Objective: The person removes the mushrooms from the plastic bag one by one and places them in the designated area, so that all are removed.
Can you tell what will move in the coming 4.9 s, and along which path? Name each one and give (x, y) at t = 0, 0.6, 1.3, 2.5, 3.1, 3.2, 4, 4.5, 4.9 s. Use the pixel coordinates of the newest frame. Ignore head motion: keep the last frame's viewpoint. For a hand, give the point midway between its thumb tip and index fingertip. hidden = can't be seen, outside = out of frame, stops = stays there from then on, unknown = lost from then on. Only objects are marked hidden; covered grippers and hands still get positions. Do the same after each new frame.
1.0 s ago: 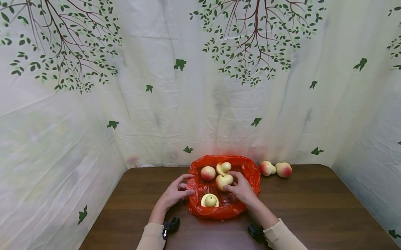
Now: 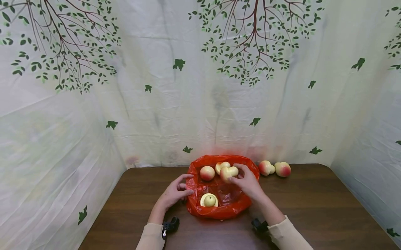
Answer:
cream mushroom with red-tinted cap: (229, 174) (236, 167) (250, 160) (282, 154) (293, 156) (294, 157) (300, 164) (299, 167) (299, 169)
right hand: (226, 171) (234, 165) (247, 158) (281, 152) (290, 155) (292, 156) (300, 162) (298, 165) (298, 167)

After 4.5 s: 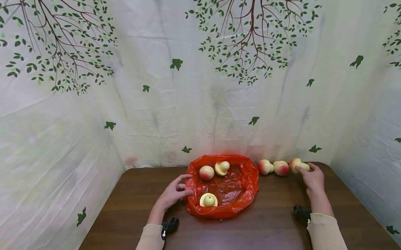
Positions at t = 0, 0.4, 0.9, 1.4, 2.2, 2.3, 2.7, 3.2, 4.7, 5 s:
right hand: (297, 164) (297, 166) (297, 166) (299, 167) (299, 167) (300, 167) (302, 166) (302, 159) (257, 150) (249, 151)

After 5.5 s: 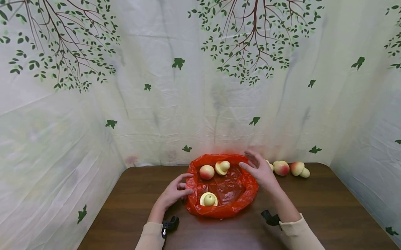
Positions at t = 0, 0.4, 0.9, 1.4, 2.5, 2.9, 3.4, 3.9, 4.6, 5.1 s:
cream mushroom with red-tinted cap: (209, 199) (209, 199) (209, 199) (209, 199) (208, 200) (208, 199) (208, 199) (209, 197) (212, 191) (220, 181)
right hand: (237, 157) (225, 165) (214, 175) (207, 183) (202, 193) (203, 195) (203, 196) (204, 192) (208, 186) (217, 176)

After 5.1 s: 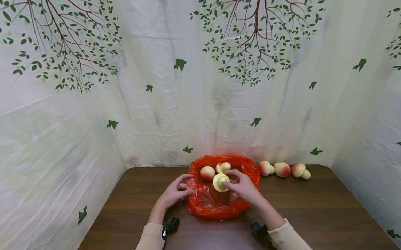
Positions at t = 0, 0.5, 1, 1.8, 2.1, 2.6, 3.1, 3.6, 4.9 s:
cream mushroom with red-tinted cap: (221, 183) (233, 173) (245, 168) (257, 165) (263, 166) (268, 172) (269, 174) (269, 176) (270, 180)
right hand: (218, 177) (230, 168) (241, 163) (255, 160) (260, 161) (265, 167) (266, 170) (266, 171) (266, 175)

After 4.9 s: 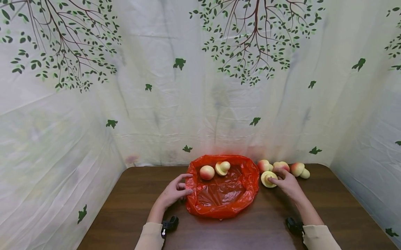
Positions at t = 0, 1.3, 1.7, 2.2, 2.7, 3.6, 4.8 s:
right hand: (265, 174) (265, 172) (266, 170) (263, 166) (258, 164) (249, 161) (230, 162)

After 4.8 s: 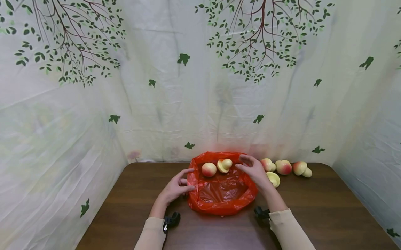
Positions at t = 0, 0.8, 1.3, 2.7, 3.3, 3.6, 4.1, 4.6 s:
cream mushroom with red-tinted cap: (224, 165) (224, 165) (225, 165) (225, 166) (226, 165) (227, 164) (231, 162) (240, 161)
right hand: (233, 159) (227, 161) (225, 162) (221, 164) (224, 163) (225, 163) (229, 161) (239, 160)

